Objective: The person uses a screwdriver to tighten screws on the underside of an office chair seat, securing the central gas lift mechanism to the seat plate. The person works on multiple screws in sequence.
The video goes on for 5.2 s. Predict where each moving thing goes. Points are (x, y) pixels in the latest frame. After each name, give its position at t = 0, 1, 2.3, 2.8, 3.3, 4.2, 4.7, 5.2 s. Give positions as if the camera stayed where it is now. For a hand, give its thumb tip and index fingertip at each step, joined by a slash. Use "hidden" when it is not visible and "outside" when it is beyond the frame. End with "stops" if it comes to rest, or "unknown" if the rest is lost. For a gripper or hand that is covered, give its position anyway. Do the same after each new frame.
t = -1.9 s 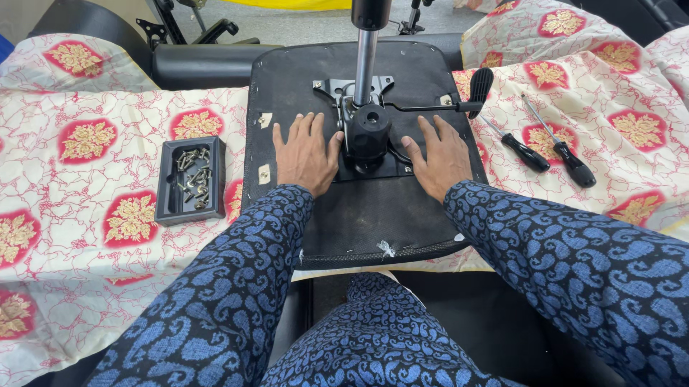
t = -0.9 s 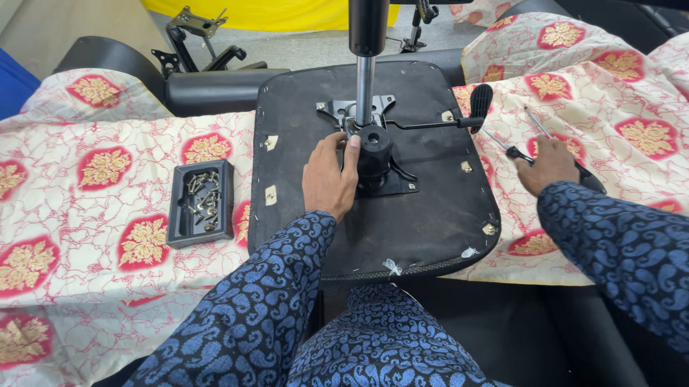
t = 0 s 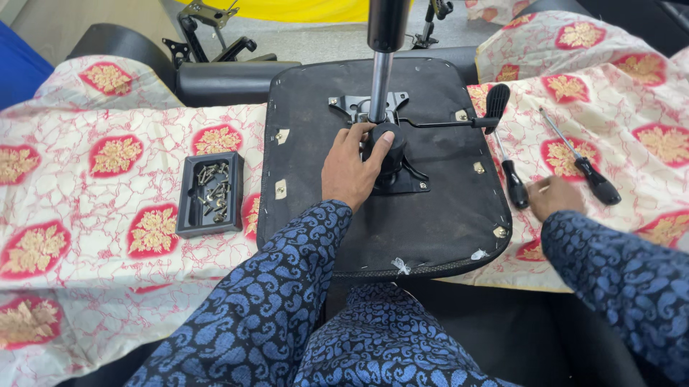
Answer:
black-handled screwdriver: (510, 175) (471, 156) (449, 143) (451, 144) (451, 141) (446, 137) stops
left hand: (390, 136)/(371, 130) (390, 138)/(372, 134) (389, 136)/(371, 130) (389, 135)/(372, 130) (389, 134)/(372, 128) (386, 133)/(367, 127) (406, 215)/(400, 173) (409, 214)/(414, 182)
right hand: (528, 185)/(539, 189) (496, 125)/(516, 105) (451, 120)/(467, 88) (466, 109)/(472, 94) (470, 106)/(468, 100) (473, 102)/(462, 88) (468, 103)/(466, 86) (474, 103)/(468, 81)

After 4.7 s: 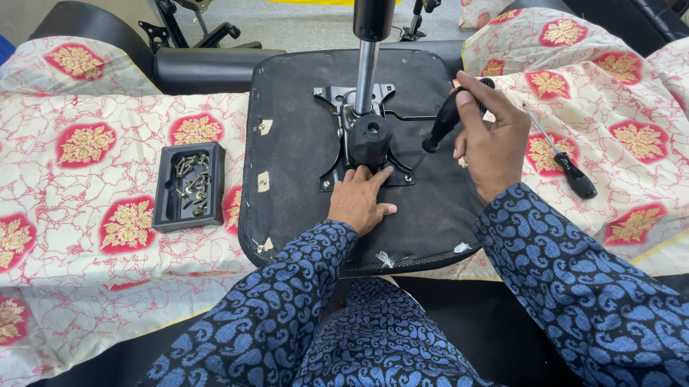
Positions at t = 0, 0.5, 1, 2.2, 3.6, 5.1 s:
left hand: (395, 211)/(388, 168) (397, 209)/(403, 178) (394, 211)/(403, 175) stops
right hand: (460, 98)/(458, 81) (466, 98)/(460, 75) (470, 97)/(464, 73) (475, 95)/(466, 80) (457, 86)/(458, 71) (475, 79)/(474, 72)

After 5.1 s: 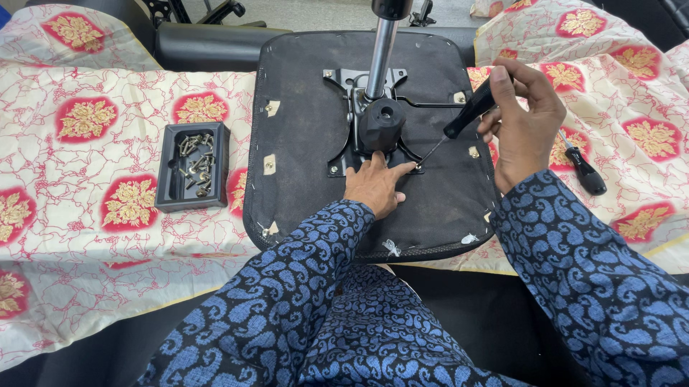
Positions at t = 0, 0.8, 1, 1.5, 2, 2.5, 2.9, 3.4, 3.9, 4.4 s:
right hand: (498, 70)/(497, 62) (496, 76)/(491, 60) (517, 80)/(504, 63) (523, 76)/(506, 61) (528, 75)/(512, 65) (513, 73)/(504, 58) (506, 61)/(496, 54) (536, 64)/(500, 76) (502, 69)/(502, 53) (502, 64)/(501, 51)

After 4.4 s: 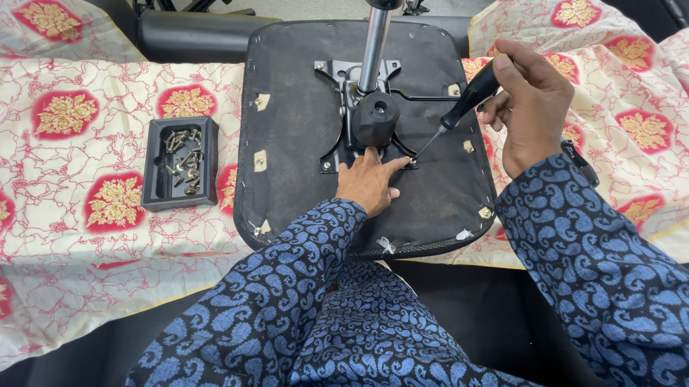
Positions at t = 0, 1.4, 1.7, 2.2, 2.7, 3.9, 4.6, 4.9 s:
right hand: (498, 58)/(496, 43) (496, 58)/(495, 42) (513, 62)/(496, 54) (522, 64)/(503, 57) (498, 62)/(486, 50) (482, 53)/(478, 43) (497, 58)/(485, 43) (488, 53)/(486, 41)

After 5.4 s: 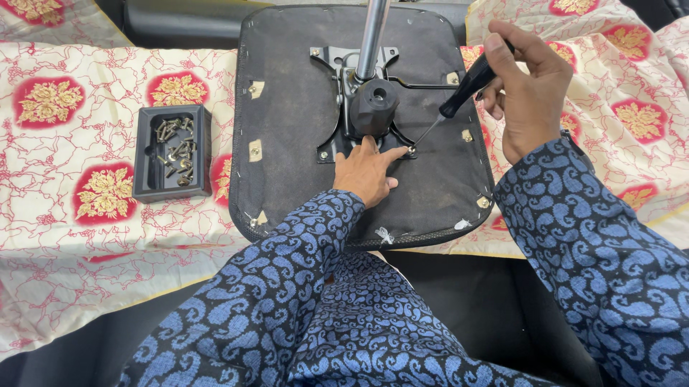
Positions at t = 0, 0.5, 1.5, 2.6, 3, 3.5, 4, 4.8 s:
right hand: (491, 43)/(491, 28) (496, 43)/(490, 29) (507, 53)/(497, 40) (516, 59)/(506, 38) (519, 62)/(509, 37) (506, 59)/(507, 33) (494, 51)/(490, 35) (497, 46)/(485, 29)

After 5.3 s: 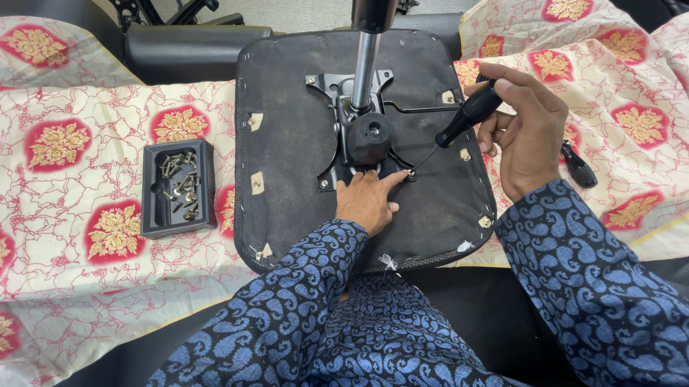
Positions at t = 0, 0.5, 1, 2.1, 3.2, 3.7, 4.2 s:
black-handled screwdriver: (456, 126) (454, 128) (451, 131) (444, 127) (446, 115) (441, 112) (435, 113)
right hand: (500, 81)/(483, 71) (495, 92)/(482, 77) (499, 95)/(484, 75) (465, 90)/(472, 71) (478, 71)/(478, 50) (475, 69)/(467, 55) (468, 77)/(451, 60)

